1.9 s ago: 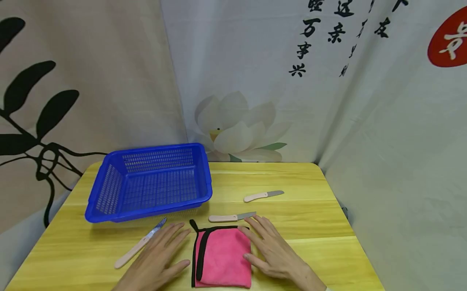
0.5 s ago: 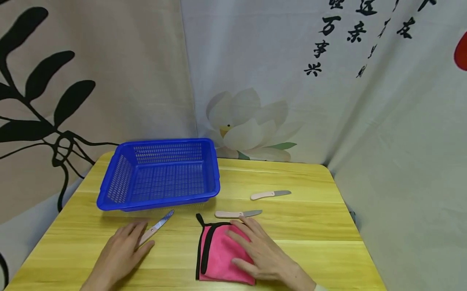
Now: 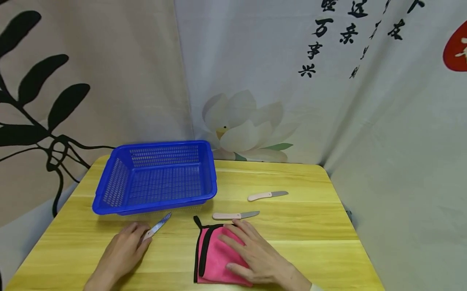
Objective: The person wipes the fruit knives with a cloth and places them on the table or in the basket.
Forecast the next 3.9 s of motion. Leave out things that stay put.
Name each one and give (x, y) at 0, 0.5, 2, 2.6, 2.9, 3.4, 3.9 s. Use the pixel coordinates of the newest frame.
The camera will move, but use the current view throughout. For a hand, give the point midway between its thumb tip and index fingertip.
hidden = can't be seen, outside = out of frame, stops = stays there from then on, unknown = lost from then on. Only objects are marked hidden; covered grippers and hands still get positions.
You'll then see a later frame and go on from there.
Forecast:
fruit knife with pale wooden handle: (150, 234) (148, 235) (176, 238) (177, 234) (177, 232) (173, 222) (165, 211)
pink cloth with black trim: (223, 255) (223, 255) (219, 252) (219, 252) (220, 254) (227, 243) (234, 218)
left hand: (148, 234) (146, 236) (174, 238) (174, 236) (174, 234) (168, 227) (162, 214)
right hand: (218, 250) (213, 254) (212, 257) (215, 256) (217, 257) (225, 247) (233, 223)

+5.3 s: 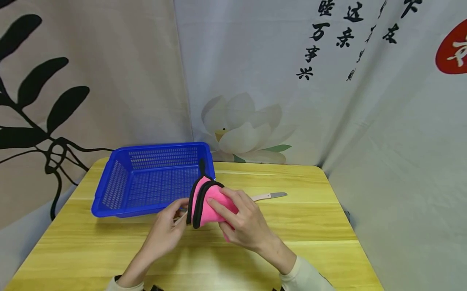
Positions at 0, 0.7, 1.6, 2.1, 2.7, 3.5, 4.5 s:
fruit knife with pale wooden handle: (182, 217) (186, 221) (204, 213) (205, 211) hidden hidden (205, 216)
pink cloth with black trim: (211, 203) (214, 204) (230, 193) (241, 182) (217, 209) (219, 206) (234, 191)
left hand: (190, 206) (197, 211) (201, 215) (199, 214) (199, 213) (201, 217) (200, 218)
right hand: (211, 208) (213, 208) (229, 197) (240, 189) (215, 211) (219, 207) (233, 197)

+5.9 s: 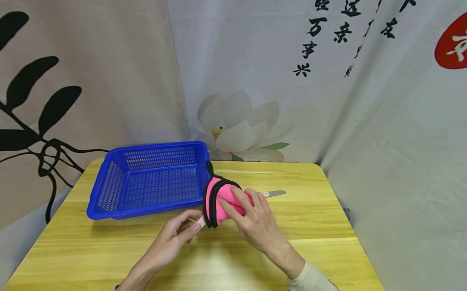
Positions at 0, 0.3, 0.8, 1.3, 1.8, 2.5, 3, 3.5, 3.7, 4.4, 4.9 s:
pink cloth with black trim: (224, 201) (228, 198) (235, 192) (232, 197) (217, 215) (222, 209) (224, 206) (228, 203) (230, 201) (252, 183) (249, 187)
right hand: (226, 204) (227, 202) (234, 196) (230, 202) (219, 216) (227, 212) (227, 210) (229, 206) (231, 204) (252, 191) (248, 196)

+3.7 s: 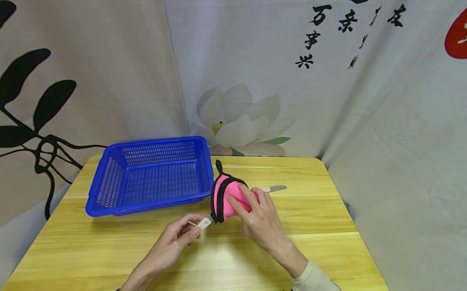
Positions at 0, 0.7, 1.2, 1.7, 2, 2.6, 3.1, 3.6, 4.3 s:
fruit knife with pale wooden handle: (205, 222) (200, 218) (199, 214) (201, 216) (201, 217) (200, 219) (200, 221) (204, 216) (197, 224)
pink cloth with black trim: (231, 198) (253, 179) (250, 184) (236, 201) (223, 213) (221, 214) (225, 210) (232, 203) (222, 213)
left hand: (200, 225) (194, 220) (192, 218) (194, 219) (194, 220) stops
right hand: (232, 201) (253, 187) (249, 193) (234, 205) (223, 215) (222, 217) (224, 214) (232, 207) (223, 216)

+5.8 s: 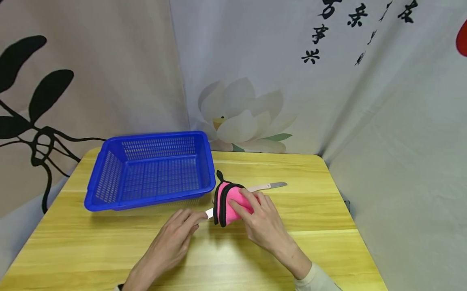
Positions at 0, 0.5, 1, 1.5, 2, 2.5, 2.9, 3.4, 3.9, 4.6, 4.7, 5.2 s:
pink cloth with black trim: (233, 203) (227, 206) (225, 211) (232, 205) (239, 200) (234, 203) (222, 212) (226, 210) (232, 205) (237, 200) (237, 200) (224, 214)
right hand: (233, 207) (226, 210) (225, 215) (232, 209) (238, 205) (233, 208) (225, 215) (228, 214) (233, 209) (236, 204) (235, 205) (226, 216)

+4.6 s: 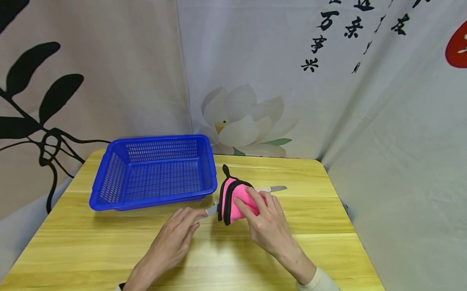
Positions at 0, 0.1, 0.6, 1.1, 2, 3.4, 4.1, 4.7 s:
fruit knife with pale wooden handle: (207, 213) (206, 214) (205, 217) (203, 221) (212, 215) (205, 215) (197, 205) (183, 186)
pink cloth with black trim: (239, 200) (238, 201) (225, 214) (227, 210) (239, 203) (252, 200) (256, 204) (261, 210)
left hand: (198, 220) (198, 220) (202, 221) (202, 221) (204, 221) (198, 219) (188, 208) (175, 190)
right hand: (238, 205) (237, 205) (228, 217) (228, 214) (238, 207) (251, 205) (254, 210) (259, 215)

